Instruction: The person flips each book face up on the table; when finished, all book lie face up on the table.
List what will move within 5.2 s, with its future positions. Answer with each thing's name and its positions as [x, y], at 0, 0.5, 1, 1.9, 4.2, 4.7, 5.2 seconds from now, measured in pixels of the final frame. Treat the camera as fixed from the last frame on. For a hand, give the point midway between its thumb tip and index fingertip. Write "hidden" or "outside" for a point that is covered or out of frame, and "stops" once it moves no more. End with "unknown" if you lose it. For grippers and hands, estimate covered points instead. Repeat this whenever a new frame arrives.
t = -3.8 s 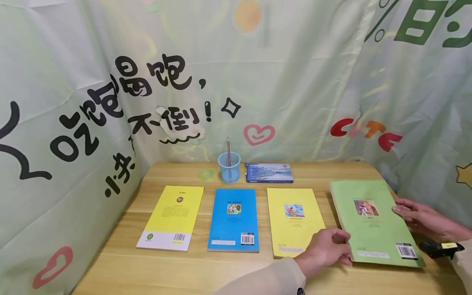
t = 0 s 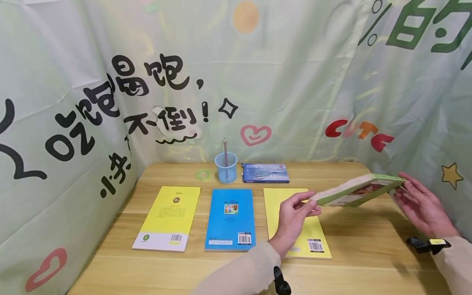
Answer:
green book: [357, 190] [356, 200] [355, 204] [352, 205] [357, 217] [358, 220] [361, 220]
left hand: [321, 199] [317, 201] [318, 206] [321, 209] [330, 230] [348, 251] [358, 253]

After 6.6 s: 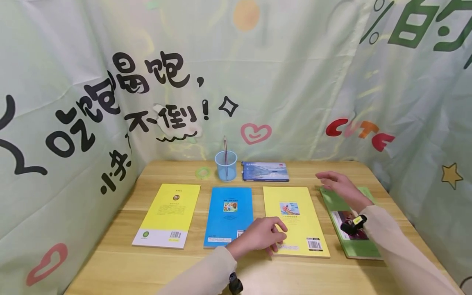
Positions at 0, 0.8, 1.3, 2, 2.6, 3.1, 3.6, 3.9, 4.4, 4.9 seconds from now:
yellow book with blue illustration: [294, 219] [294, 219] [292, 217] [295, 211] [284, 206] [285, 207] [285, 202] [284, 198] [285, 189] [285, 199]
left hand: [292, 238] [281, 251] [281, 248] [279, 236] [253, 209] [249, 205] [246, 198] [245, 195] [246, 193] [248, 198]
right hand: [325, 177] [308, 185] [307, 180] [311, 176] [318, 183] [325, 188] [328, 181] [330, 180] [332, 179] [326, 185]

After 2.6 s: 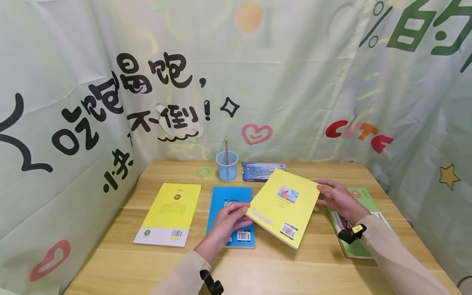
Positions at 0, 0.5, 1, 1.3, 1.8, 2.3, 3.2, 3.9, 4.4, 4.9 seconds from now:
yellow book with blue illustration: [285, 206] [285, 206] [285, 201] [285, 197] [286, 188] [285, 198] [279, 197] [281, 198] [279, 200] [276, 200]
left hand: [253, 208] [250, 204] [247, 197] [246, 195] [247, 193] [249, 197] [246, 199] [249, 199] [247, 198] [245, 198]
right hand: [318, 183] [325, 188] [328, 182] [330, 180] [331, 180] [326, 186] [317, 188] [317, 191] [317, 194] [318, 196]

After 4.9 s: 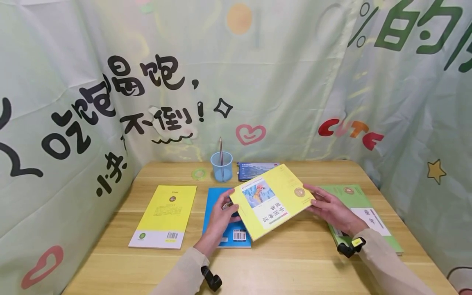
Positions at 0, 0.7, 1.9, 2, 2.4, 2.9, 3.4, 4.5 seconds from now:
yellow book with blue illustration: [271, 199] [281, 208] [289, 216] stops
left hand: [240, 197] [250, 211] [274, 248] [274, 248] [266, 238] [232, 224] [213, 233] [209, 240]
right hand: [312, 194] [319, 185] [307, 185] [306, 185] [303, 182] [281, 176] [258, 180] [247, 185]

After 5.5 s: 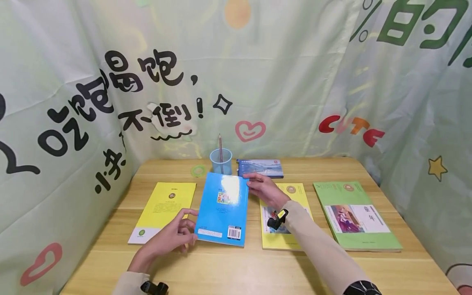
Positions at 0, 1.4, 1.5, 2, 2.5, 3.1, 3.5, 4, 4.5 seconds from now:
blue book: [223, 207] [222, 195] [222, 194] [219, 186] [220, 187] [221, 192] [220, 190] [222, 193] [222, 197]
left hand: [202, 229] [189, 201] [188, 201] [186, 199] [184, 195] [188, 200] [189, 200] [192, 204] [193, 204]
right hand: [248, 180] [258, 172] [258, 172] [258, 171] [259, 174] [255, 179] [254, 179] [254, 181] [252, 183]

